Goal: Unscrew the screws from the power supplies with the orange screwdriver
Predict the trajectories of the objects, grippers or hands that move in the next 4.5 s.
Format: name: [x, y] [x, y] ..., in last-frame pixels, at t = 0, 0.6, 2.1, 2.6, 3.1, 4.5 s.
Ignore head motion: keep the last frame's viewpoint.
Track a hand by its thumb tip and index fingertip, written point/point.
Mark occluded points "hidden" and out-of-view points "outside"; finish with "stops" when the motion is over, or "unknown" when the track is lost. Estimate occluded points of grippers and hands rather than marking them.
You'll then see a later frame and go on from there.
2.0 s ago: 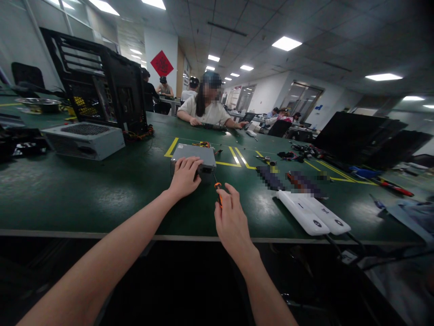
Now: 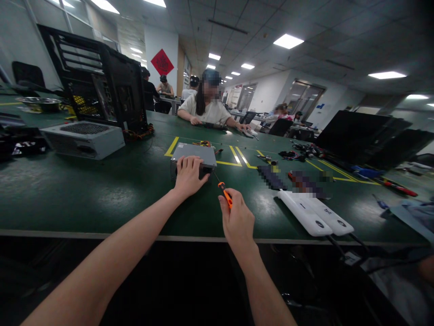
left hand: [206, 174]/[203, 162] [206, 173]/[204, 162] [208, 173]/[203, 162] [207, 173]/[203, 162] [209, 173]/[203, 162] [199, 180]/[192, 169]

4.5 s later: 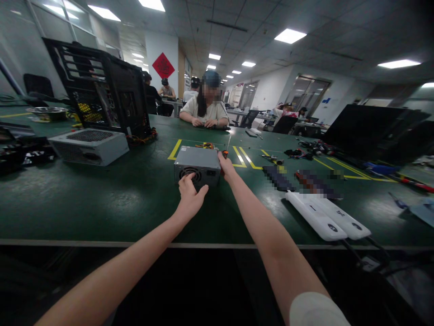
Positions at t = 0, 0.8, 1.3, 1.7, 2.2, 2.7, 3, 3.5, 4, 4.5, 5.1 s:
orange and black screwdriver: hidden [230, 197] [229, 196] [229, 195] [228, 194] [226, 193] [218, 194] [230, 193] [223, 193] [226, 192] [226, 193]
left hand: [203, 185]/[195, 174] [204, 178]/[206, 163] unknown

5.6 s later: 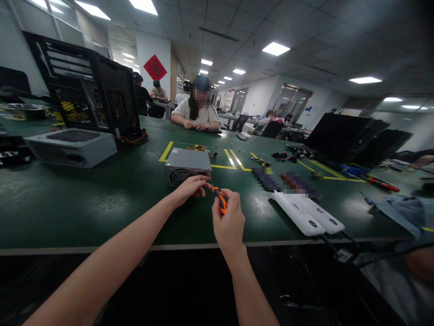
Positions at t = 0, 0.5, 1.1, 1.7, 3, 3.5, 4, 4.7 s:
orange and black screwdriver: [217, 192] [218, 192] [216, 195] [217, 193] [219, 195] [206, 193] [206, 193] [202, 195]
right hand: [218, 200]/[219, 192] [220, 200]/[221, 191] [217, 200]/[219, 198] [219, 198]/[220, 197] [222, 198]/[223, 197] [206, 197]/[207, 194] [207, 198]/[208, 195] [201, 202]/[199, 195]

